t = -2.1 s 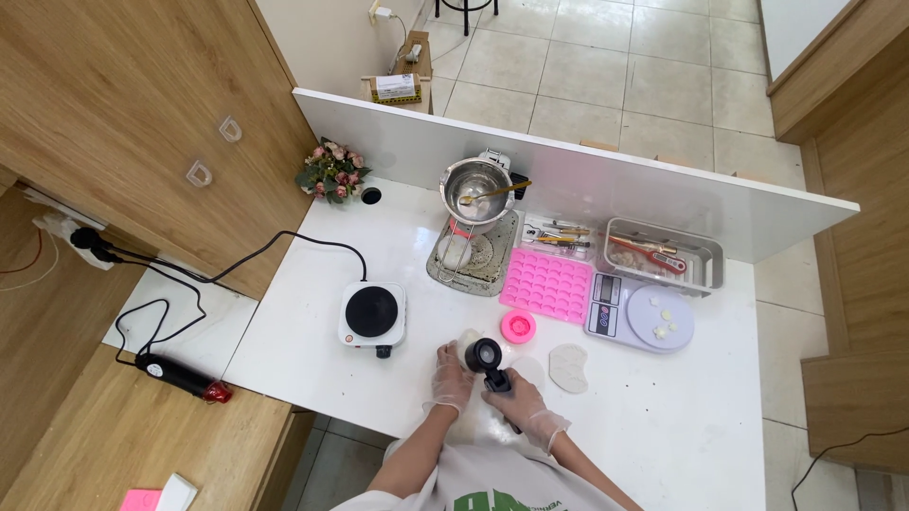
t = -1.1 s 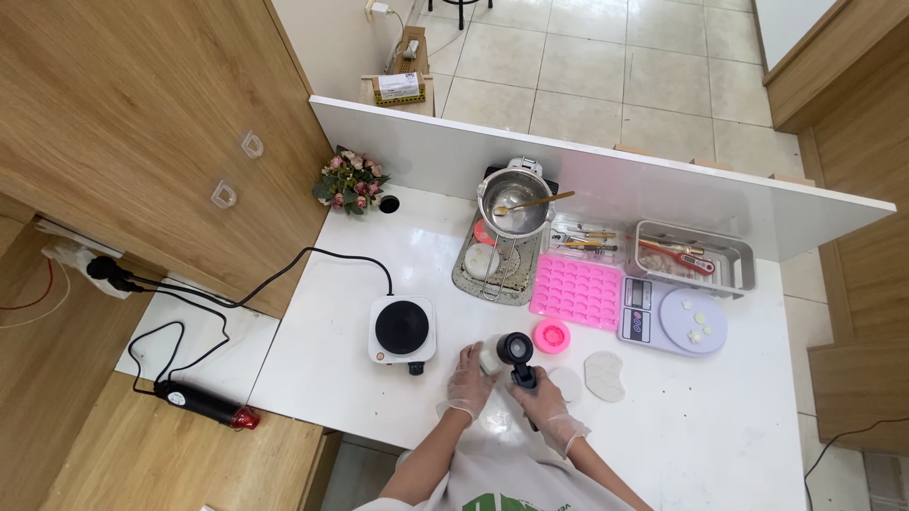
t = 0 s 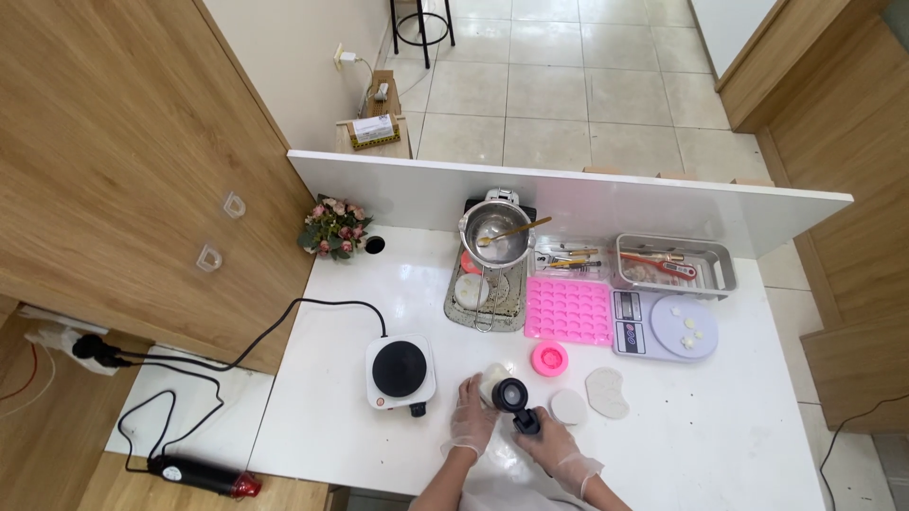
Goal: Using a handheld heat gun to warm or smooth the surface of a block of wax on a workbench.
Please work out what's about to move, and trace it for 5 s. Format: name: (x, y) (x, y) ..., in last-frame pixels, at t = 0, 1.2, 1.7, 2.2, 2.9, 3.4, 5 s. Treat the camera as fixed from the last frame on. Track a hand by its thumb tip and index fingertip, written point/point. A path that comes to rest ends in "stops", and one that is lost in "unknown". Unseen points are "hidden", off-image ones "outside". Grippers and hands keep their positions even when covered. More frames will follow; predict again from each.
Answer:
black handheld blower (heat gun): (514, 400) (501, 391) (498, 409) (491, 418) (505, 392) (515, 408) (500, 421)
right hand: (516, 438)/(529, 419) (492, 421)/(510, 411) (487, 441)/(507, 430) (482, 453)/(502, 435) (490, 424)/(506, 418) (499, 436)/(517, 435) (497, 458)/(501, 454)

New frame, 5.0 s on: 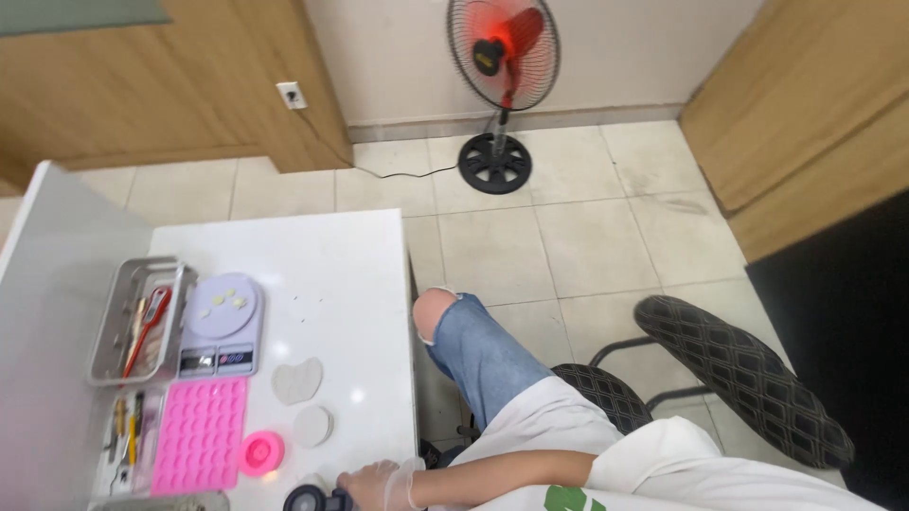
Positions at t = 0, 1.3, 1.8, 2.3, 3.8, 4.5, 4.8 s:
black handheld blower (heat gun): (313, 501) (320, 461) (322, 463) (326, 497) (334, 450) (344, 438) (352, 504)
right hand: (350, 506)/(352, 491) (338, 493)/(342, 459) (344, 484)/(340, 450) (346, 500)/(336, 471) (349, 475)/(350, 446) (353, 468)/(358, 439) outside/(358, 488)

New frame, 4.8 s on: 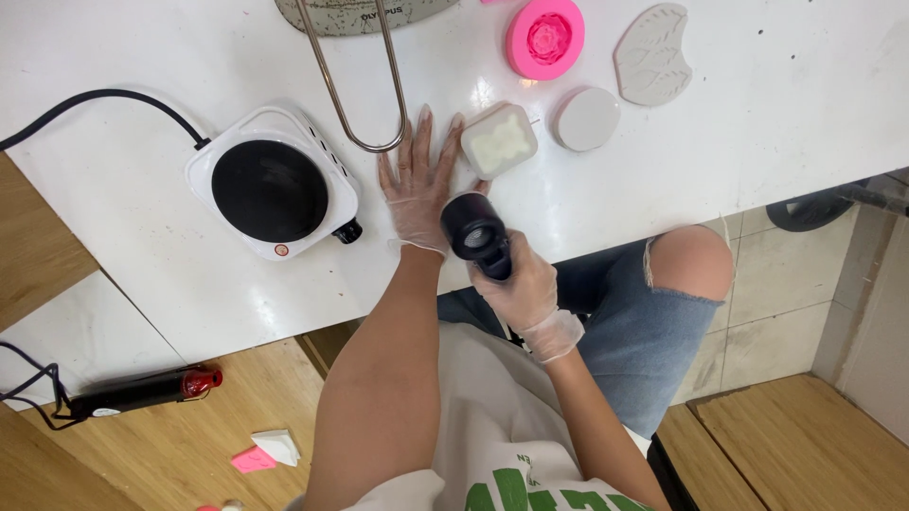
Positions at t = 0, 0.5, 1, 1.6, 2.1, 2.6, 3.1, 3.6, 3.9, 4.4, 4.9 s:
black handheld blower (heat gun): (477, 236) (565, 189) (463, 270) (570, 185) (489, 186) (515, 208) (529, 173) (465, 200) (547, 180) (478, 213) (530, 209)
left hand: (491, 173)/(465, 123) (490, 173)/(464, 124) (488, 175)/(460, 126) (488, 176)/(468, 132) (480, 173)/(469, 131) (485, 179)/(471, 135) (488, 181)/(468, 138) (457, 168)/(462, 138) (487, 185)/(466, 139) (466, 177)/(465, 139) (487, 186)/(463, 141)
right hand: (475, 263)/(499, 238) (529, 215)/(561, 210) (473, 282)/(492, 251) (535, 217)/(568, 206) (482, 223)/(511, 196) (500, 240)/(530, 219) (511, 212)/(545, 188) (459, 237)/(490, 210) (513, 218)/(548, 201) (466, 246)/(496, 224) (508, 238)/(541, 221)

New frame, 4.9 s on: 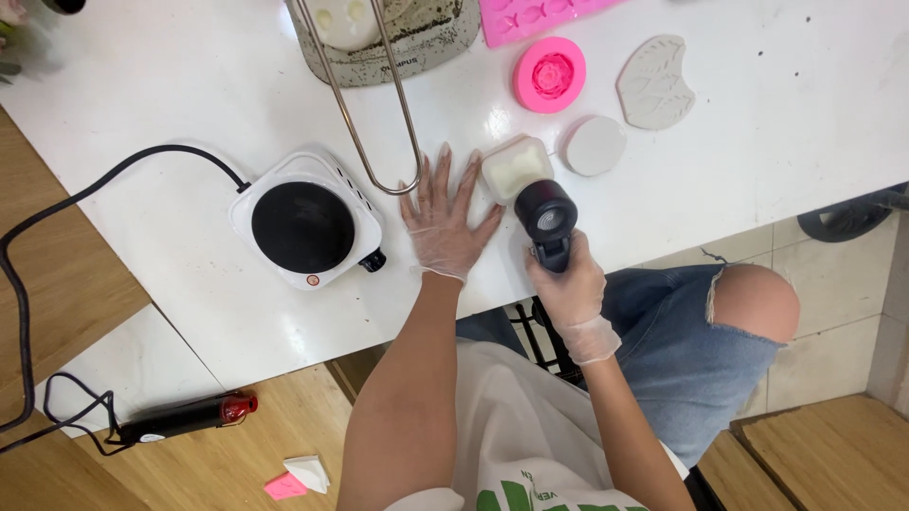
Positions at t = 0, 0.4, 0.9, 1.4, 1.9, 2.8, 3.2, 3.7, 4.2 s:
black handheld blower (heat gun): (547, 220) (530, 199) (557, 232) (554, 185) (497, 232) (504, 230) (553, 208) (506, 209) (500, 233)
right hand: (526, 248)/(558, 232) (515, 234)/(547, 215) (535, 257)/(567, 243) (527, 219)/(563, 200) (490, 261)/(516, 236) (498, 257)/(526, 234) (530, 238)/(562, 223) (493, 238)/(524, 216) (491, 258)/(517, 240)

